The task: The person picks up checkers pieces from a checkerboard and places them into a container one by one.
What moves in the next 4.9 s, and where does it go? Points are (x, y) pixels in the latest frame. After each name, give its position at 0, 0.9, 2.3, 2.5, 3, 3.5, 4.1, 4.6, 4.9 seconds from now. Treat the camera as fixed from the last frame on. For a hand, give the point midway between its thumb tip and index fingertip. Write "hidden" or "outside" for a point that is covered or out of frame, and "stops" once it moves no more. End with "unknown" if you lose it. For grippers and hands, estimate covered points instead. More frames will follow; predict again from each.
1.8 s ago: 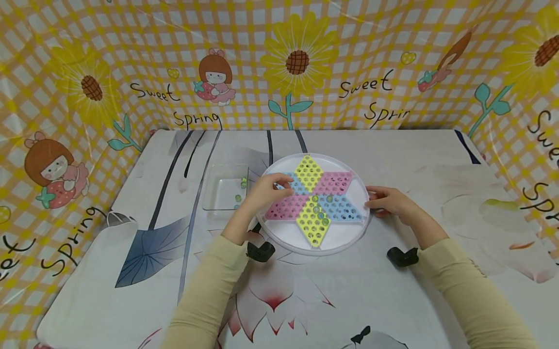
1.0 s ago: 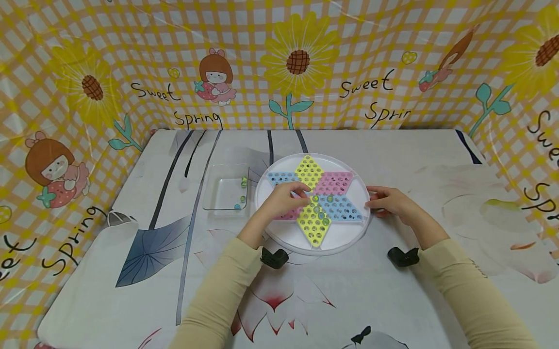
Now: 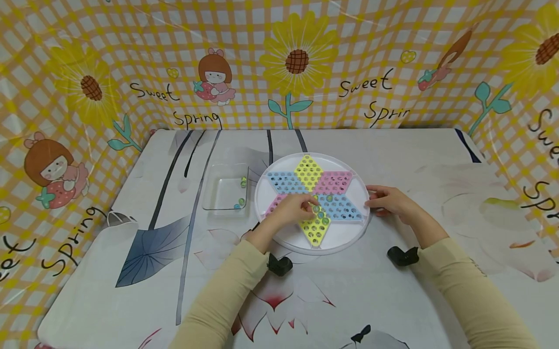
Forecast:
pale blue glass marble: (316, 208) (316, 207) (310, 198) (307, 195) (290, 186) (270, 180) (248, 176) (232, 176) (225, 175)
left hand: (331, 210) (331, 211) (325, 199) (322, 196) (306, 188) (287, 181) (266, 176) (250, 176) (243, 176)

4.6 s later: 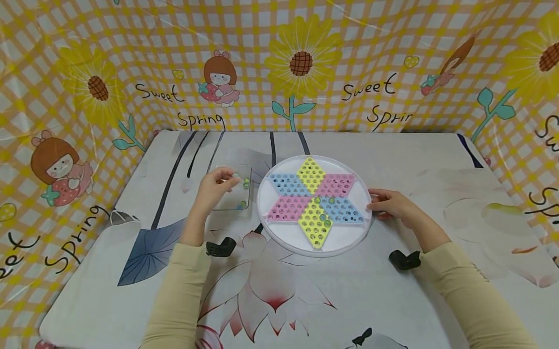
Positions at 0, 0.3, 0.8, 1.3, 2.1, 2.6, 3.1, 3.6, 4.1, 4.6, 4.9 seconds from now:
pale blue glass marble: (236, 176) (228, 176) (221, 179) hidden hidden hidden hidden hidden hidden hidden hidden
left hand: (253, 177) (246, 177) (239, 180) (239, 180) (257, 179) (286, 184) (316, 198) (334, 210) (339, 216) (338, 219) (335, 219)

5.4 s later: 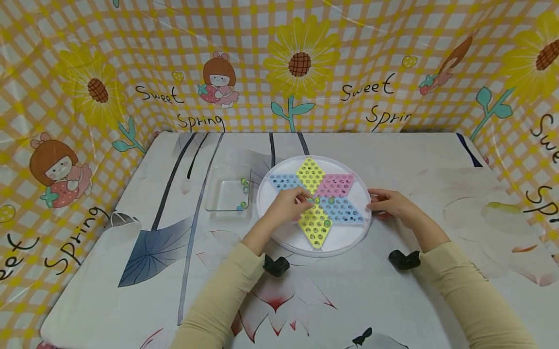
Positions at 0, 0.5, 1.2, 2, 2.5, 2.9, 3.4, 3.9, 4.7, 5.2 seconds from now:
blue glass marble: (310, 201) (292, 185) (261, 172) (233, 173) (222, 175) (220, 179) (226, 188) stops
left hand: (327, 201) (309, 185) (279, 172) (252, 173) (241, 176) (239, 178) (237, 176) (257, 177) (310, 191) (331, 208)

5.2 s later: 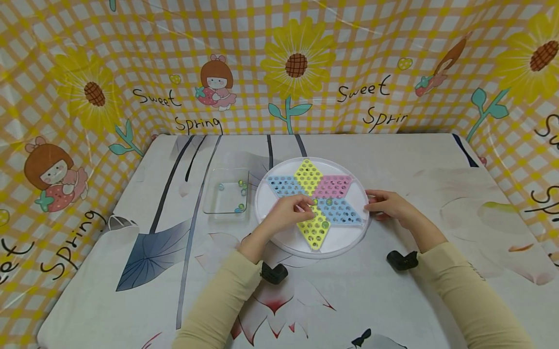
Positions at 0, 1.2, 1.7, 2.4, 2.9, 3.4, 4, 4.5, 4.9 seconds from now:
green glass marble: (325, 225) (324, 223) (325, 223) (323, 222) (315, 212) (303, 203) (281, 193) (259, 183) (241, 181)
left hand: (329, 209) (340, 224) (340, 225) (338, 223) (330, 213) (316, 203) (297, 193) (275, 184) (259, 182)

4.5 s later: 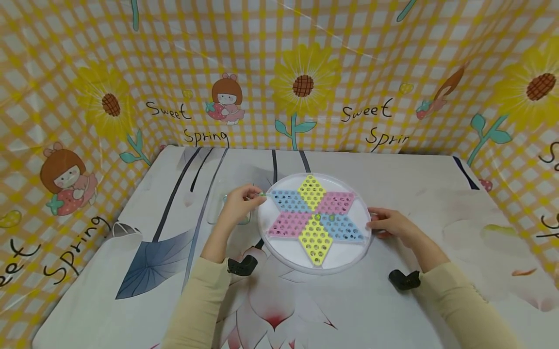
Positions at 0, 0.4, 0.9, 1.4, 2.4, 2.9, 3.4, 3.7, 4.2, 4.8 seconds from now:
green glass marble: (263, 195) (246, 192) (232, 193) (225, 194) hidden hidden hidden hidden hidden hidden
left hand: (279, 196) (263, 193) (249, 193) (243, 195) (253, 192) (283, 194) (314, 200) (330, 211) (335, 214) (334, 217)

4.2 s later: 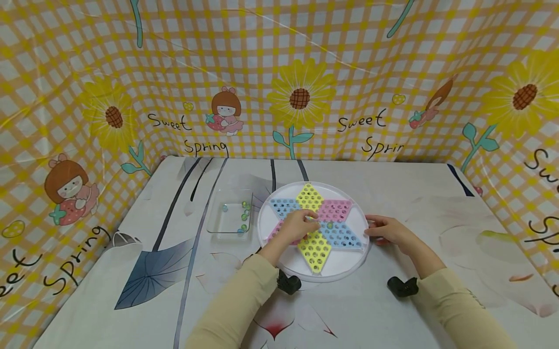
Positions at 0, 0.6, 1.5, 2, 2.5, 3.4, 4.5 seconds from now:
yellow-green glass marble: (316, 224) (316, 223) (315, 222) (313, 219) (307, 214) (291, 205) (265, 199)
left hand: (333, 221) (332, 224) (330, 223) (330, 221) (323, 214) (308, 206) (282, 198)

